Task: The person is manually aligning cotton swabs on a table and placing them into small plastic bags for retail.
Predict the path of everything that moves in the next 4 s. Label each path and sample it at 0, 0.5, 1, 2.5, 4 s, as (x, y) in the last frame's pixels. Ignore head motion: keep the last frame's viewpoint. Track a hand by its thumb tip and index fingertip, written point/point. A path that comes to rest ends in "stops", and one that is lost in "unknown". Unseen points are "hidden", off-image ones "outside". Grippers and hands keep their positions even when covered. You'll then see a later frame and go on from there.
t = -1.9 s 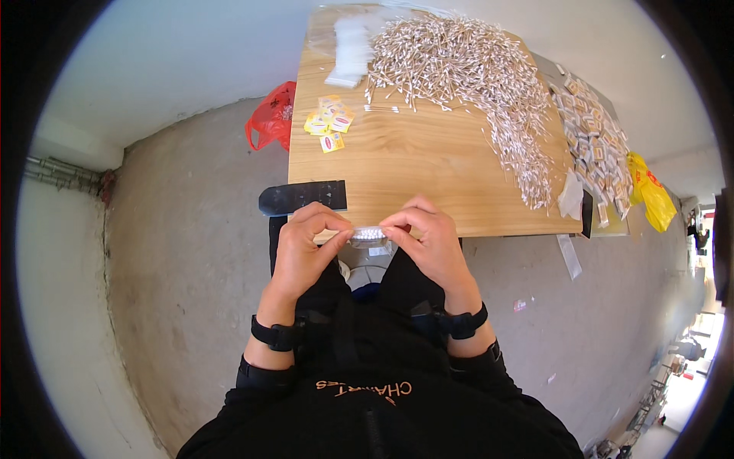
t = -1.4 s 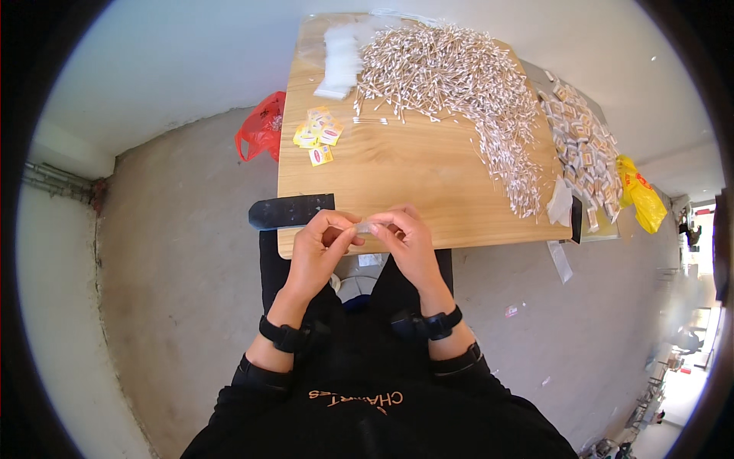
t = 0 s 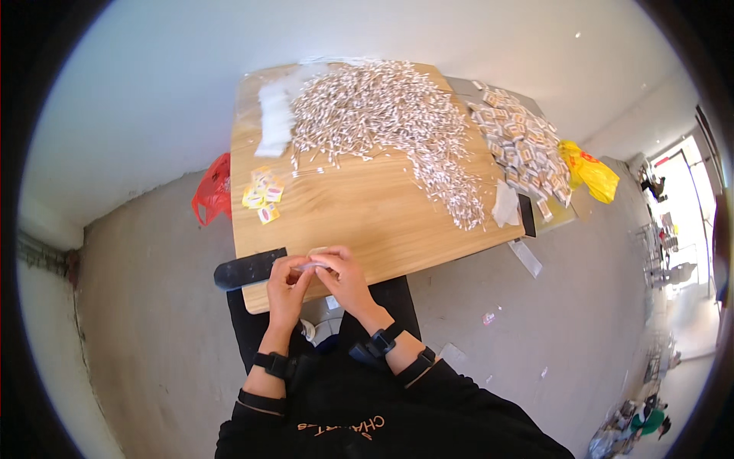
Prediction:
small plastic bag filled with cotton swabs: (311, 267) (319, 262) (323, 260) (325, 266) (472, 186)
right hand: (317, 269)/(313, 258) (330, 260)/(327, 252) (332, 258)/(330, 250) (331, 267)/(327, 259) (465, 221)/(472, 212)

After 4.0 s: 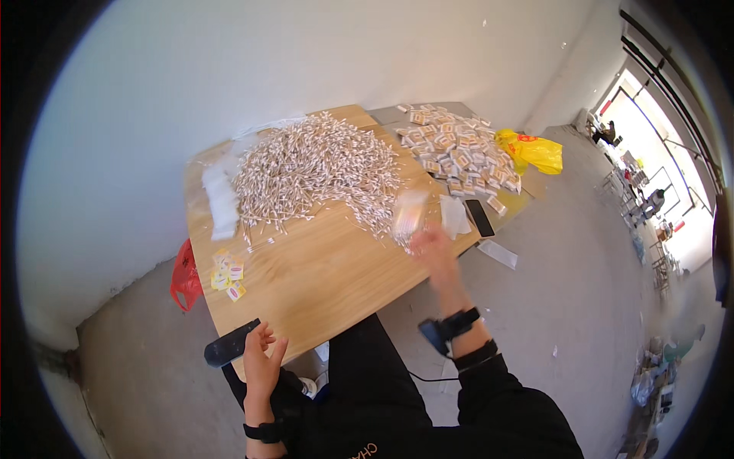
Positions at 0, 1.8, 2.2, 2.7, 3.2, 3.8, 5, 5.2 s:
empty clear zip bag: hidden (244, 286) (247, 330) stops
left hand: (289, 339)/(271, 322) (258, 336)/(260, 329) (253, 340)/(258, 342) (274, 340)/(273, 343) (272, 341)/(276, 343) (272, 338)/(274, 341) (274, 341)/(276, 342) (275, 343)/(276, 345)
right hand: (412, 249)/(418, 237) (268, 278)/(268, 273) (286, 314)/(283, 304) (272, 331)/(271, 327) (275, 332)/(273, 327) (274, 330)/(274, 334) stops

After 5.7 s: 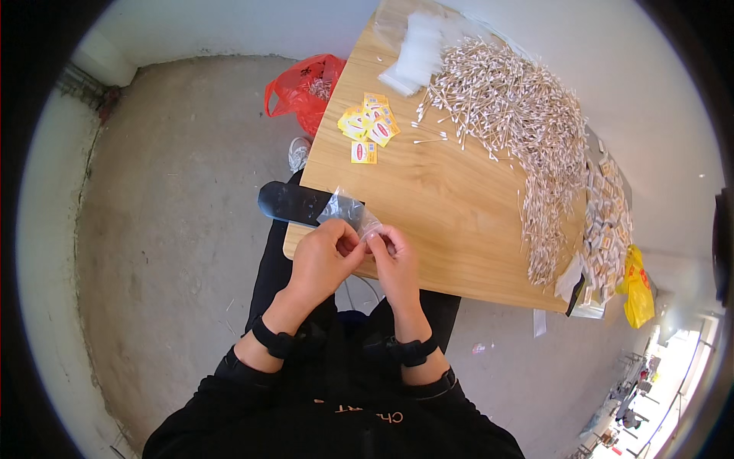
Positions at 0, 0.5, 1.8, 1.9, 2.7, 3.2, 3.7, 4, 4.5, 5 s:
empty clear zip bag: (347, 215) (351, 258) (262, 200) (262, 199) (286, 202) stops
bunch of cotton swabs: hidden hidden hidden hidden hidden (422, 144) (417, 190) (422, 194) (429, 200) (421, 194)
left hand: (362, 252)/(351, 240) (354, 278)/(364, 224) (262, 220)/(255, 182) (263, 220)/(258, 182) (302, 233)/(313, 190) (375, 215)/(373, 166) (421, 216)/(420, 170) (422, 221)/(420, 174) (433, 239)/(432, 189) (441, 239)/(436, 183)
right hand: (368, 234)/(365, 230) (355, 249)/(350, 249) (440, 228)/(418, 231) (439, 228)/(418, 231) (414, 230)/(410, 227) (437, 147)/(438, 140) (418, 121)/(427, 122) (432, 134)/(439, 133) (451, 163)/(466, 156) (441, 194)/(442, 188)

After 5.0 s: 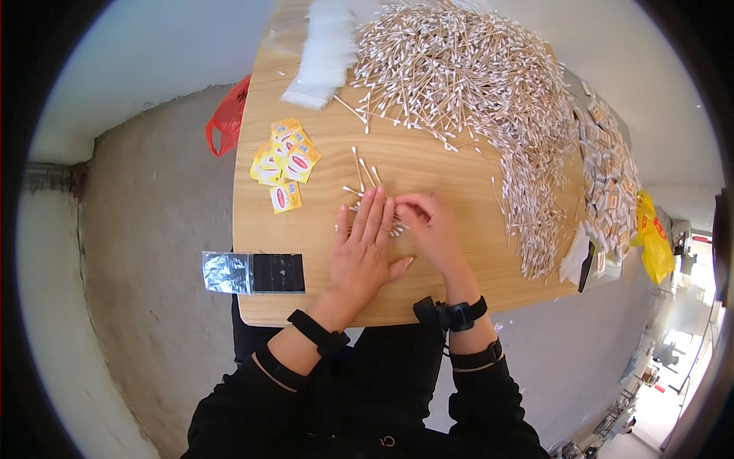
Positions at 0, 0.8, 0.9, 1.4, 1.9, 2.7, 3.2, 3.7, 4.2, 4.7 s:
bunch of cotton swabs: (374, 215) (390, 219) (390, 219) (387, 243) (386, 231) (386, 223) (386, 223) (383, 228) (389, 219) (385, 227)
left hand: (409, 259)/(387, 198) (406, 260)/(389, 203) (408, 261)/(386, 196) (397, 287)/(383, 220) (398, 284)/(381, 200) (404, 278)/(381, 195) unknown
right hand: (397, 208)/(398, 200) (409, 197)/(401, 191) (449, 197)/(438, 188) (427, 232)/(430, 217) (441, 233)/(444, 220) (405, 232)/(409, 227) (414, 222)/(416, 217) (422, 214)/(424, 209) (420, 220)/(421, 216) (432, 215)/(432, 210)

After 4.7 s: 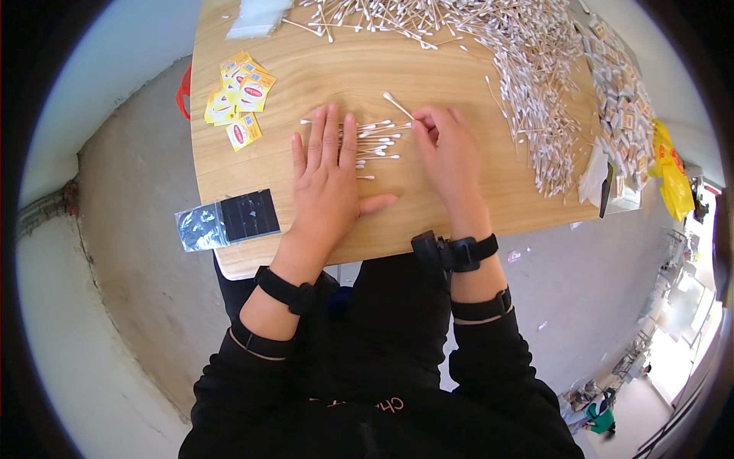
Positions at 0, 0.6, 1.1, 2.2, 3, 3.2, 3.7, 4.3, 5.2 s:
bunch of cotton swabs: (362, 146) (368, 144) (372, 143) (364, 149) (353, 152) (351, 154) (354, 154) (358, 153) (362, 178)
right hand: (418, 126)/(418, 121) (442, 127)/(444, 122) (406, 144)/(407, 133) (405, 133)/(398, 109) (368, 194)/(370, 179) (385, 194)/(391, 184) (412, 159)/(419, 143) (393, 141)/(395, 117) (391, 128)/(388, 126)

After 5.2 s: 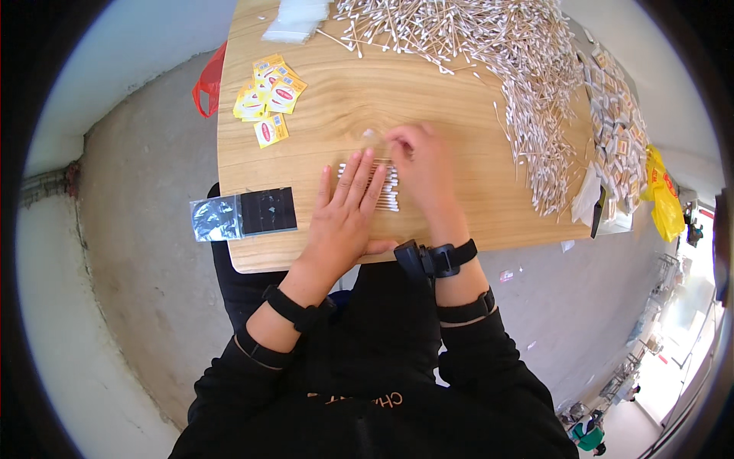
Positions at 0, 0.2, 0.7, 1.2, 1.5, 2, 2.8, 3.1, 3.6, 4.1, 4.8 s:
small bunch of cotton swabs: hidden hidden hidden hidden (356, 46) (386, 109) (391, 133) (391, 133) (385, 136) stops
left hand: (392, 246)/(380, 166) (386, 239)/(353, 153) (384, 240)/(346, 149) (383, 239)/(349, 150) (385, 236)/(357, 160) (381, 229)/(357, 168) (378, 213)/(354, 159) (377, 181)/(344, 124) (392, 211)/(385, 132) (402, 202)/(385, 121) (397, 192)/(374, 115)
right hand: (406, 142)/(403, 140) (400, 153)/(392, 146) (454, 167)/(432, 139) (419, 149)/(430, 134) (351, 67)/(367, 46) (401, 118)/(405, 112) (424, 116)/(426, 109) (431, 117)/(428, 110) (400, 120)/(400, 108) (409, 103)/(420, 93) (392, 119)/(397, 101)

